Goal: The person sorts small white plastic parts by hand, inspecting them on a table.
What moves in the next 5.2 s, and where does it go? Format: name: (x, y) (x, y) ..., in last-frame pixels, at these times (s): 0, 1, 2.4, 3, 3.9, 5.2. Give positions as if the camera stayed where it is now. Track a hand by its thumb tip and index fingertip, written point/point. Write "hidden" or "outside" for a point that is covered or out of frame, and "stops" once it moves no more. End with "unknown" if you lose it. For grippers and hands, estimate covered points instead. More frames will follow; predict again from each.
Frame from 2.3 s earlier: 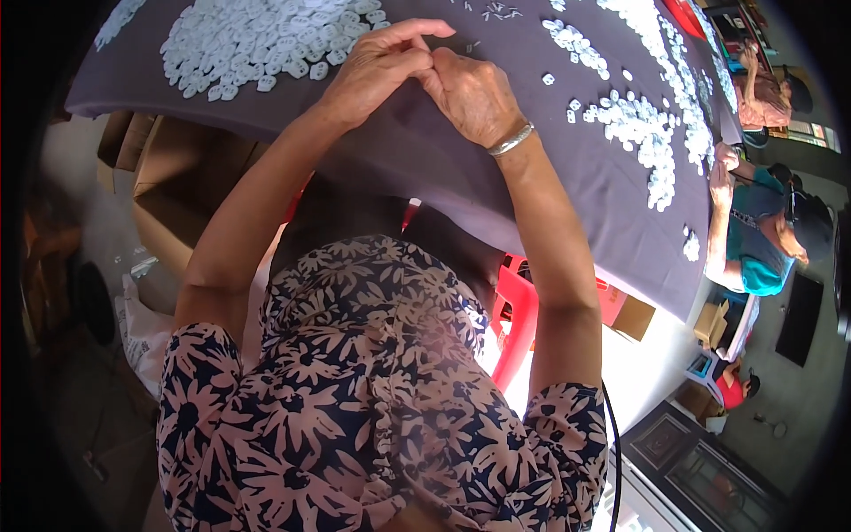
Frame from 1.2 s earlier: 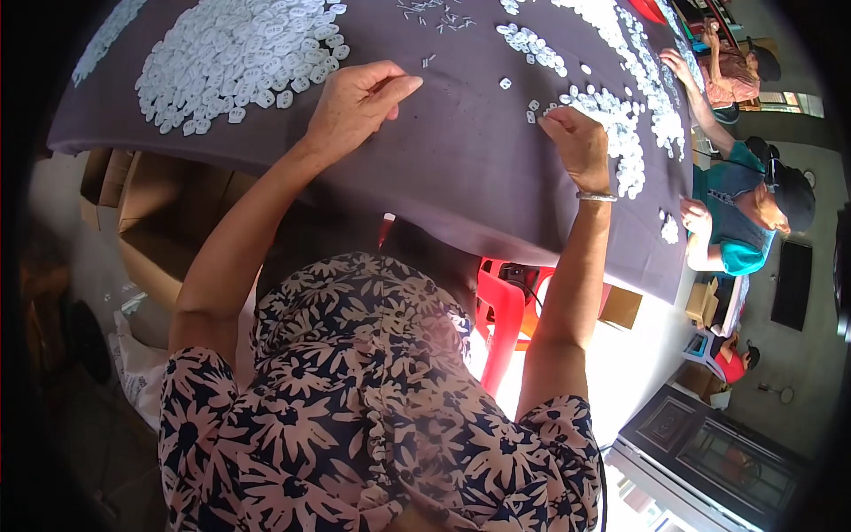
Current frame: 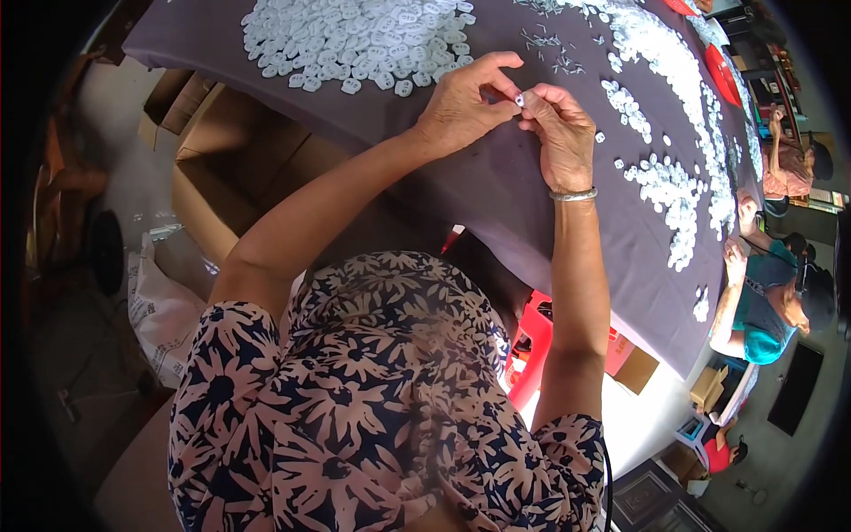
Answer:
left hand: (514, 102)/(519, 65) (512, 99)/(516, 68) (512, 96)/(505, 67) (514, 97)/(509, 72) (512, 101)/(511, 75) (490, 91)/(475, 64)
right hand: (531, 96)/(528, 91) (528, 100)/(523, 98) (551, 90)/(557, 93) (556, 99)/(561, 98) (526, 92)/(522, 87) (508, 85)/(508, 82)

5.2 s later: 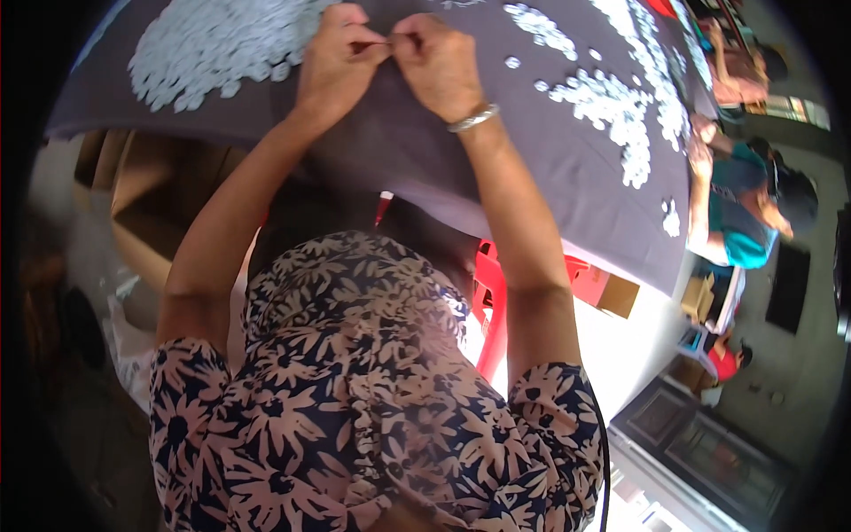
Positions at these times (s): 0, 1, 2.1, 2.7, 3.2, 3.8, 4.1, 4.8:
small white plastic insert: hidden (403, 51) (410, 51) (412, 52) (414, 51) (422, 55) stops
white plastic oval frame: hidden hidden (543, 85) (513, 86) (514, 85) (427, 34) (425, 36) (424, 40)
left hand: (385, 46)/(364, 24) (396, 50)/(382, 23) (403, 48)/(394, 24) (405, 49)/(398, 25) (407, 49)/(400, 26) (410, 52)/(409, 27) stops
right hand: (401, 35)/(400, 31) (604, 122)/(607, 118) (551, 93)/(552, 80) (533, 85)/(537, 79) (518, 91)/(523, 81) (434, 32)/(431, 24) (432, 35)/(429, 27) (430, 38)/(425, 29)

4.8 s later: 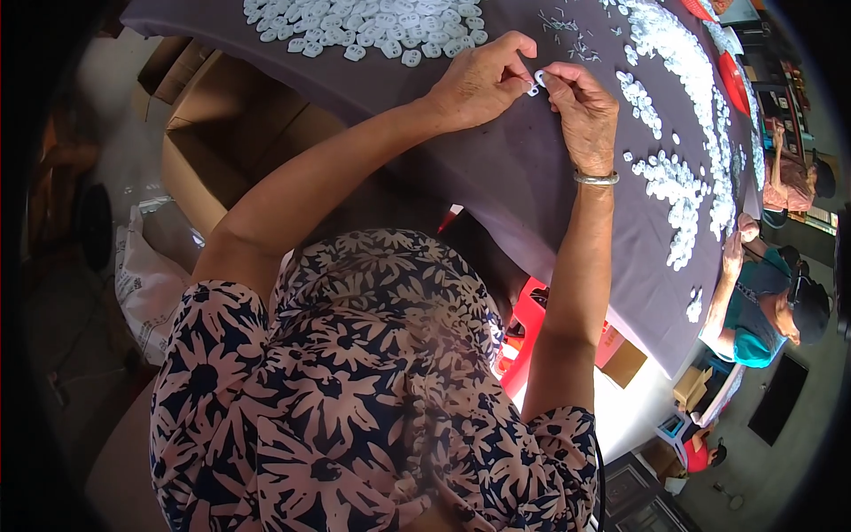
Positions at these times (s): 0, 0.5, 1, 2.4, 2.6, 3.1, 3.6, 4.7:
left hand: (522, 82)/(530, 59) (521, 80)/(527, 52) (523, 80)/(523, 45) (523, 84)/(536, 55) (518, 87)/(540, 56) (519, 93)/(554, 66) (482, 11)/outside (522, 89)/(517, 84)
right hand: (546, 78)/(544, 68) (543, 76)/(544, 67) (529, 91)/(536, 78) (516, 95)/(531, 83) (510, 96)/(530, 96) (508, 99)/(530, 107) (509, 93)/(537, 106) (647, 172)/(648, 159)

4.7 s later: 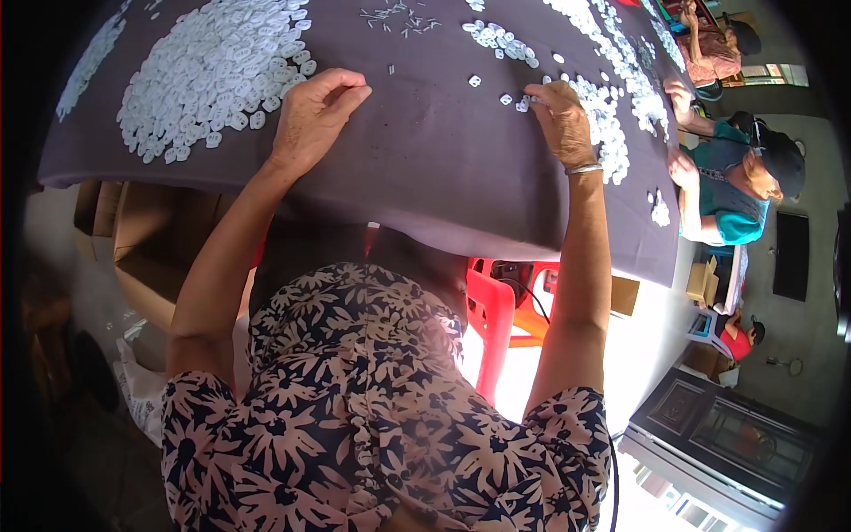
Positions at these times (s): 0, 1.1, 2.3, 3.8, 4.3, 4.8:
small white plastic insert: (527, 101) (377, 85) (381, 96) (372, 78) stops
left hand: (365, 92)/(361, 89) (368, 91)/(368, 52) (373, 88)/(380, 64) (368, 79)/(359, 53) stops
right hand: (539, 103)/(533, 90) (390, 86)/(379, 72) (380, 96)/(375, 83) (452, 50)/(451, 51) (400, 60)/(405, 58) (402, 61)/(402, 63)

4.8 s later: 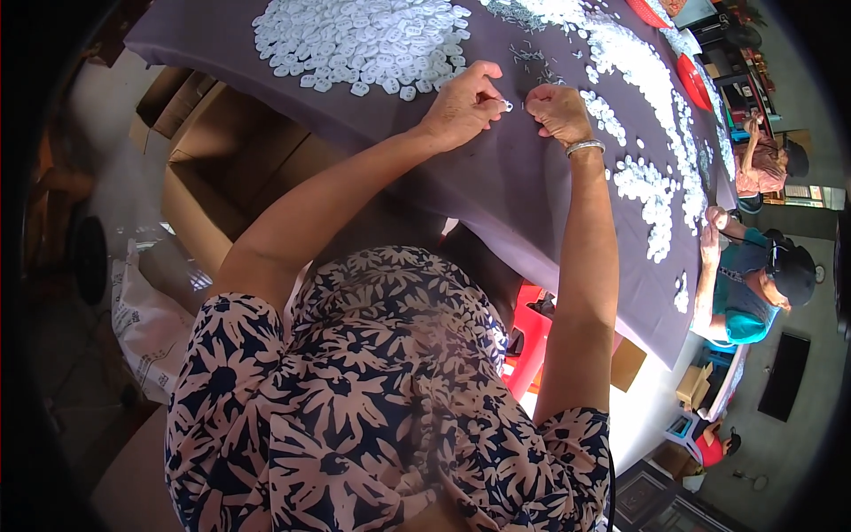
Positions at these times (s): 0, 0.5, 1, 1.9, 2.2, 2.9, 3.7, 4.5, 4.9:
right hand: (528, 103)/(526, 104) (550, 108)/(547, 105) (528, 105)/(524, 99) (520, 107)/(516, 104) (515, 108)/(514, 105) (502, 105)/(505, 105) (610, 154)/(610, 149) (624, 174)/(624, 168) (621, 188)/(622, 179)

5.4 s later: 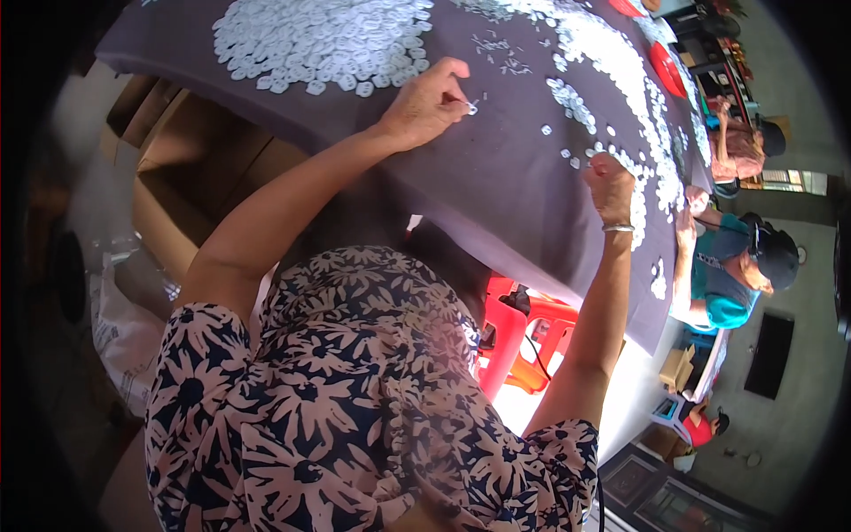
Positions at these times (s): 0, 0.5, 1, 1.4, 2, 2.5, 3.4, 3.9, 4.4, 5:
white plastic oval frame: hidden (580, 177) (487, 88) (480, 93) (476, 96) (469, 100) (468, 107) (469, 109) hidden hidden
left hand: (465, 106)/(465, 79) (466, 107)/(466, 80) (466, 108)/(467, 80) (462, 107)/(467, 81) (461, 105)/(468, 79) (462, 105)/(462, 76) (467, 102)/(473, 87) (469, 105)/(474, 93) (461, 108)/(480, 97) (455, 107)/(482, 100)
right hand: (589, 168)/(589, 160) (588, 179)/(587, 173) (494, 90)/(491, 84) (491, 94)/(484, 89) (486, 98)/(480, 91) (477, 101)/(472, 97) (462, 113)/(469, 102) (460, 114)/(470, 97) (447, 115)/(471, 121) (451, 115)/(470, 124)

